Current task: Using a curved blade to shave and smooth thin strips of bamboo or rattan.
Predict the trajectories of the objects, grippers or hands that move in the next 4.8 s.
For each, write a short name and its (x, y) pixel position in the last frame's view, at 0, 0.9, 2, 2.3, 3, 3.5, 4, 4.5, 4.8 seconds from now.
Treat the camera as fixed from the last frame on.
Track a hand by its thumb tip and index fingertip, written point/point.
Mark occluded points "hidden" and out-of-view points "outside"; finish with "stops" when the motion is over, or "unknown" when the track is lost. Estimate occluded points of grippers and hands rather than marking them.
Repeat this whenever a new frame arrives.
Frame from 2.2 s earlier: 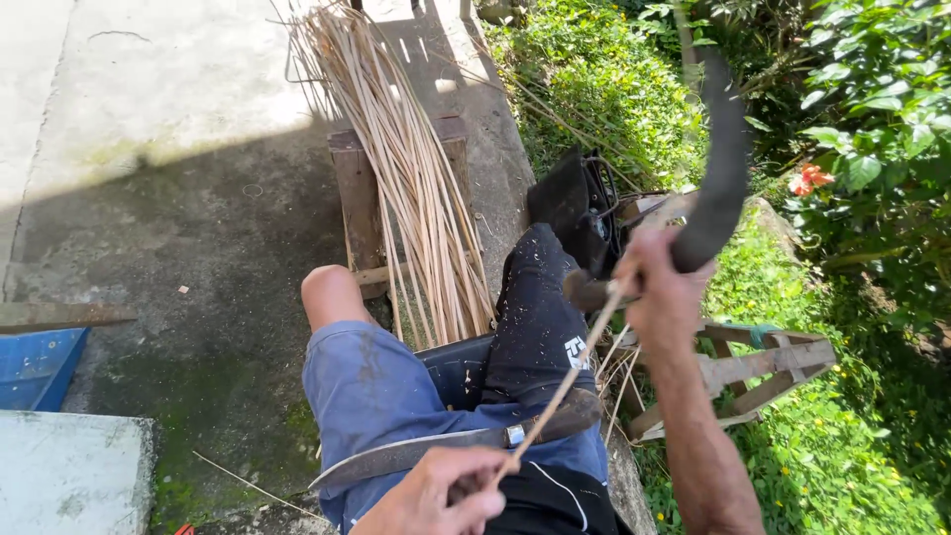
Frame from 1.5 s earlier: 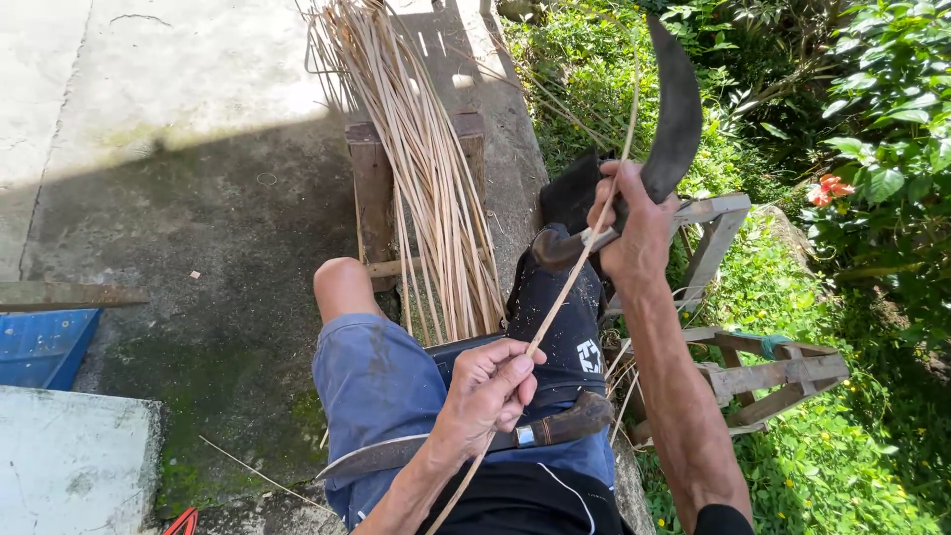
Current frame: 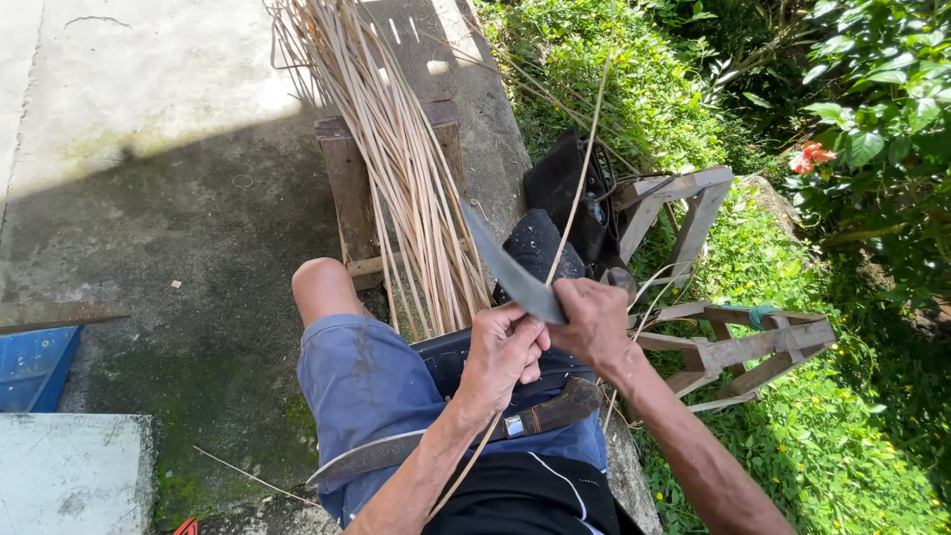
curved sickle knife: (550, 308) (560, 319) (569, 309) (629, 236) (656, 167) (626, 197) (569, 309) (638, 234) (563, 313)
thin rattan strip: (544, 294) (558, 297) (554, 310) (565, 334) (567, 327) (558, 316) (569, 282) (567, 334) (555, 287)
left hand: (541, 320)/(550, 316) (555, 323)/(567, 313) (546, 324)/(558, 296) (531, 368)/(548, 328) (432, 507)/(452, 498) (556, 354)/(561, 311) (558, 318)/(567, 319) (551, 354)/(566, 316) (542, 325)/(557, 310)
right hand: (547, 301)/(567, 301) (548, 312)/(570, 307) (551, 284)/(578, 297) (599, 232)/(605, 252) (636, 158)/(624, 170) (585, 184)/(592, 204) (562, 310)/(578, 299) (607, 245)/(615, 253) (555, 295)/(574, 296)

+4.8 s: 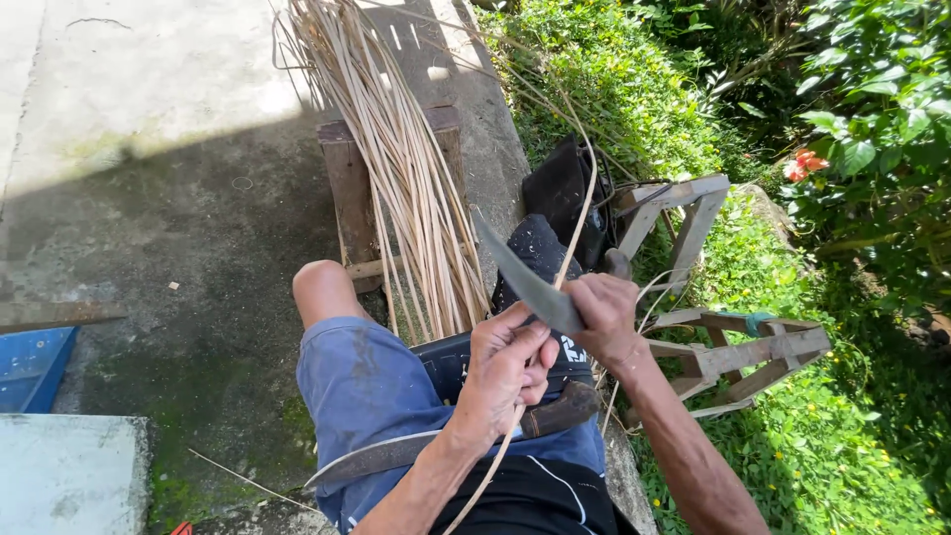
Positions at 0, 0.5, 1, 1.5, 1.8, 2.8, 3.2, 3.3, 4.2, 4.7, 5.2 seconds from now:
curved sickle knife: (562, 314) (673, 241) (632, 249) (651, 161) (660, 157) (559, 308) (612, 242) (639, 258) (615, 277) (608, 192) (658, 166)
thin rattan strip: (556, 287) (553, 331) (555, 326) (545, 315) (553, 314) (558, 280) (567, 322) (556, 326) (544, 317) (548, 319) (520, 304)
left hand: (542, 325)/(557, 310) (535, 367)/(551, 328) (534, 362)/(552, 326) (401, 513)/(434, 483) (397, 521)/(424, 496) (548, 323)/(560, 307) (544, 357)/(563, 320) (540, 354)/(555, 315) (527, 360)/(542, 320) (497, 425)/(520, 388) (447, 465)/(473, 423)
right hand: (554, 295)/(573, 297) (627, 226)/(630, 250) (595, 245)/(577, 251) (637, 145)/(621, 153) (619, 143)/(616, 162) (557, 299)/(572, 299) (597, 243)/(605, 250) (605, 244)/(614, 255) (581, 257)/(598, 287) (590, 180)/(555, 195) (619, 148)/(614, 167)

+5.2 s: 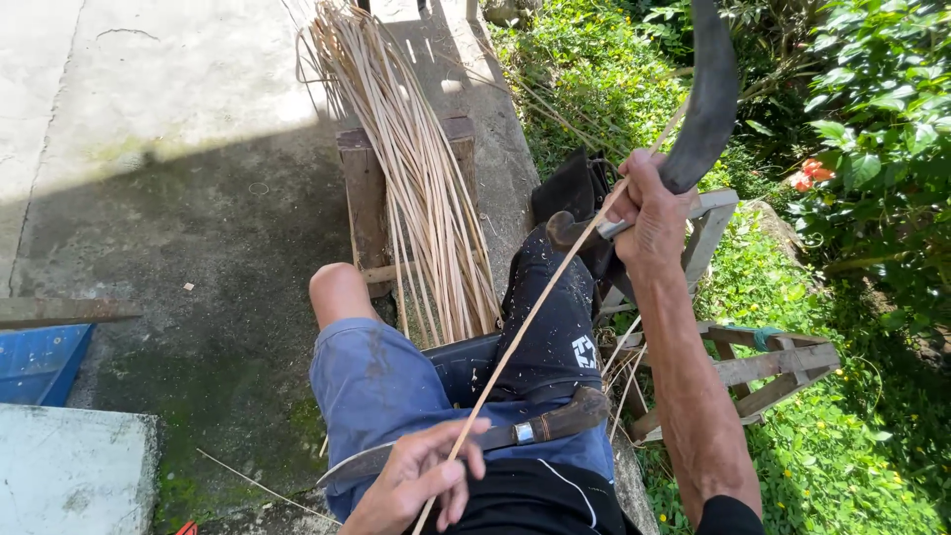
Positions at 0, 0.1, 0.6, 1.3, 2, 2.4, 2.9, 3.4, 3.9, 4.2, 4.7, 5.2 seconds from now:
curved sickle knife: (679, 174) (680, 175) (663, 203) (680, 154) (632, 176) (634, 178) (592, 236) (551, 309) (606, 285) (546, 315) (632, 267) (637, 219)
thin rattan strip: (538, 308) (537, 310) (574, 287) (559, 291) (547, 306) (546, 307) (552, 291) (542, 315) (541, 304) (535, 328) (544, 324) (537, 333)
left hand: (461, 465)/(487, 425) (491, 411)/(512, 380) (566, 302)/(587, 288) (548, 330)/(566, 293) (535, 348)/(551, 315) (538, 338)/(556, 309) (544, 310)/(556, 287) (546, 307)/(553, 316) (541, 321)/(548, 292) (544, 315)/(552, 329) (536, 347)/(548, 321) (484, 435)/(495, 419)
right hand: (641, 155)/(635, 174) (634, 160)/(631, 180) (623, 190)/(617, 207) (640, 143)/(619, 155) (605, 165)/(595, 186) (607, 169)/(596, 190) (585, 256)/(577, 256) (548, 319)/(564, 307) (594, 278)/(606, 289) (560, 324)/(564, 307) (601, 256)/(595, 270) (607, 215)/(600, 229)

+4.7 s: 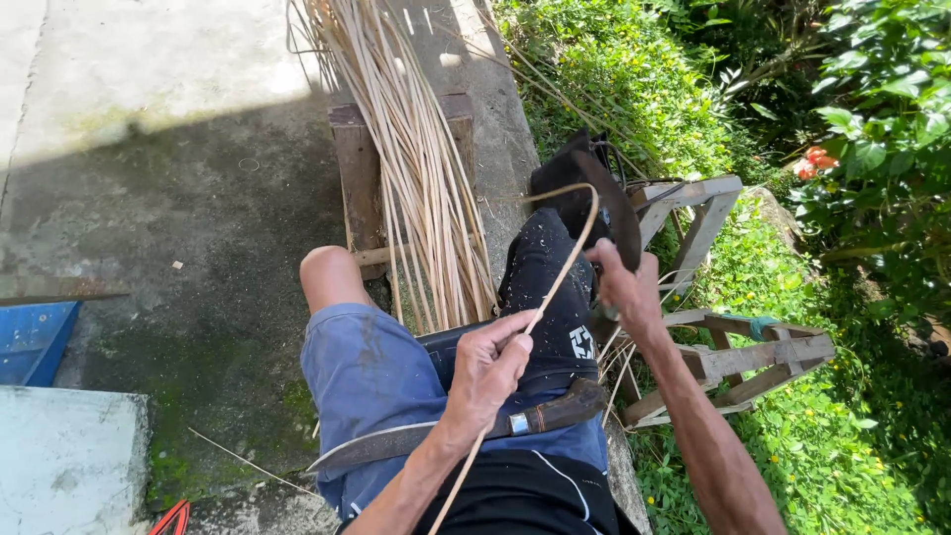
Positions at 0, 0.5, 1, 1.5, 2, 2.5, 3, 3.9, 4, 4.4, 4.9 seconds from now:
curved sickle knife: (627, 256) (632, 206) (612, 234) (635, 222) (540, 286) (605, 264) (550, 317) (556, 318) (558, 315) (562, 320) (642, 248)
thin rattan strip: (536, 317) (530, 325) (536, 310) (543, 315) (533, 296) (554, 302) (546, 295) (554, 292) (554, 289) (558, 295) (550, 341)
left hand: (529, 340)/(541, 313) (477, 429)/(488, 412) (518, 333)/(536, 330) (507, 361)/(520, 355) (531, 304)/(543, 295) (547, 339)/(561, 306) (548, 325)/(564, 314) (549, 327)/(570, 313) (547, 330)/(568, 313) (544, 329)/(563, 302) (520, 385)/(543, 348)
right hand: (596, 245)/(589, 259) (601, 203)/(595, 218) (578, 234)/(568, 239) (598, 217)/(586, 229) (538, 290)/(549, 286) (578, 262)/(595, 281) (542, 324)/(563, 317) (541, 306)/(565, 309) (549, 293)/(567, 297) (554, 306)/(568, 301) (611, 236)/(601, 252)

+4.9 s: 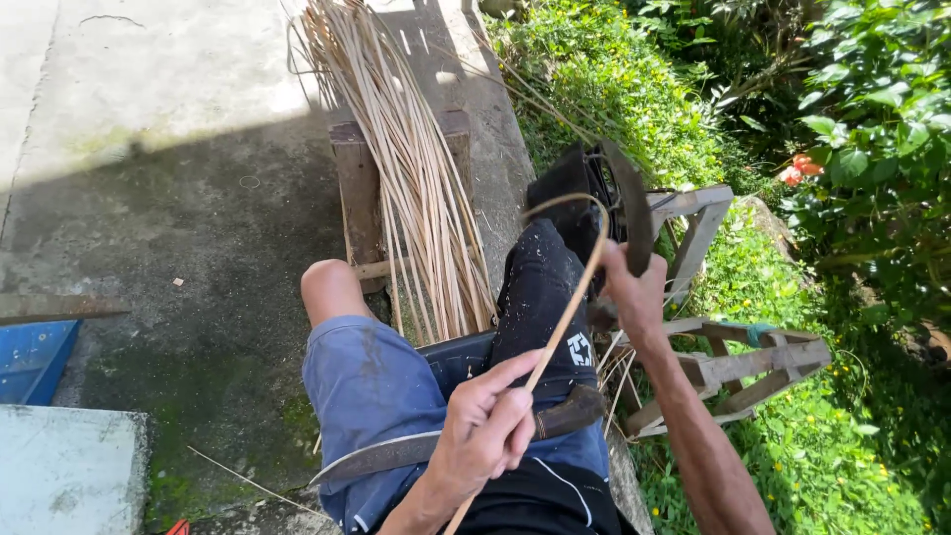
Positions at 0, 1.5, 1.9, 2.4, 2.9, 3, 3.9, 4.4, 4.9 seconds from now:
curved sickle knife: (637, 256) (603, 272) (613, 259) (550, 310) (549, 305) (548, 285) (532, 322) (525, 324) (588, 289)
thin rattan strip: (550, 348) (543, 311) (546, 319) (528, 322) (521, 322) (526, 321) (515, 337) (512, 342) (517, 329)
left hand: (522, 391)/(543, 354) (537, 331)/(551, 306) (537, 341)/(553, 317) (526, 333)/(542, 318) (518, 338)/(532, 309) (513, 350)/(531, 324) (513, 344)/(524, 313) (512, 342)/(524, 326) (511, 353)/(525, 315)
right hand: (607, 245)/(598, 260) (563, 264)/(562, 275) (575, 251)/(569, 262) (565, 324)/(565, 300) (551, 305)/(553, 283) (570, 271)/(571, 263) (540, 321)/(548, 312) (535, 325)/(538, 306) (584, 284)/(593, 284)

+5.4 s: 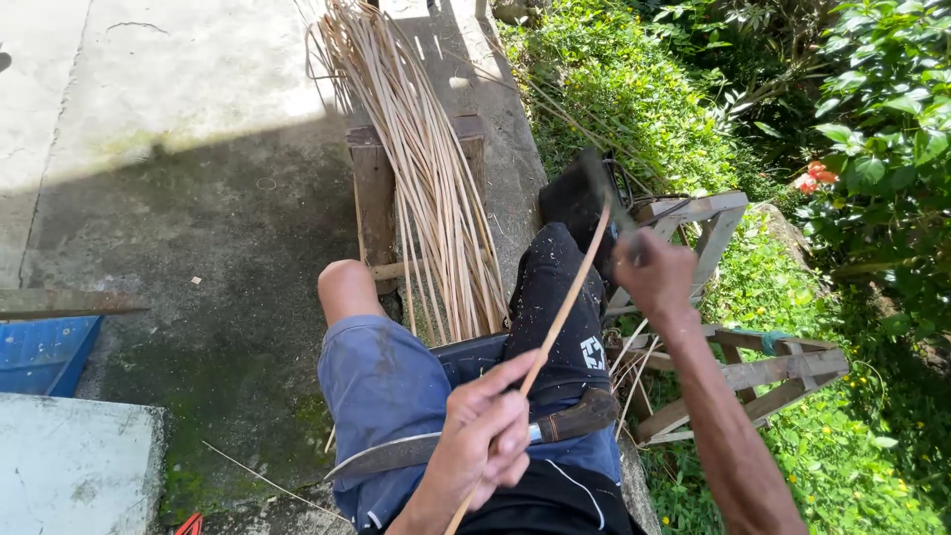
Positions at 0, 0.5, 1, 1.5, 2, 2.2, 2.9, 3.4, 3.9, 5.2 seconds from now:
curved sickle knife: (630, 242) (635, 241) (646, 246) (631, 253) (584, 234) (561, 251) (481, 128) (473, 124) stops
thin rattan strip: (542, 354) (520, 379) (531, 370) (521, 355) (427, 337) (419, 329) (436, 341) (452, 319) (485, 327) (542, 335)
long machete with wooden handle: (435, 447) (435, 447) (435, 447) (435, 447) (435, 447) (435, 447) (435, 447) (435, 447) (486, 422) (586, 279)
left hand: (519, 390)/(539, 350) (484, 439)/(503, 398) (470, 466)/(492, 431) (507, 377)/(522, 378) (428, 352)/(441, 339) (416, 348)/(429, 334) (432, 405)/(437, 383) (445, 354)/(454, 334) (481, 349)/(485, 359) (543, 342)/(551, 352)
right hand: (600, 257)/(610, 257) (621, 228)/(589, 243) (604, 244)/(598, 233) (585, 248)/(587, 242) (568, 226)/(561, 216) (538, 254)/(542, 247) (482, 135)/(491, 144) (480, 345)/(495, 336) (527, 457)/(535, 434) (596, 300)/(614, 308)

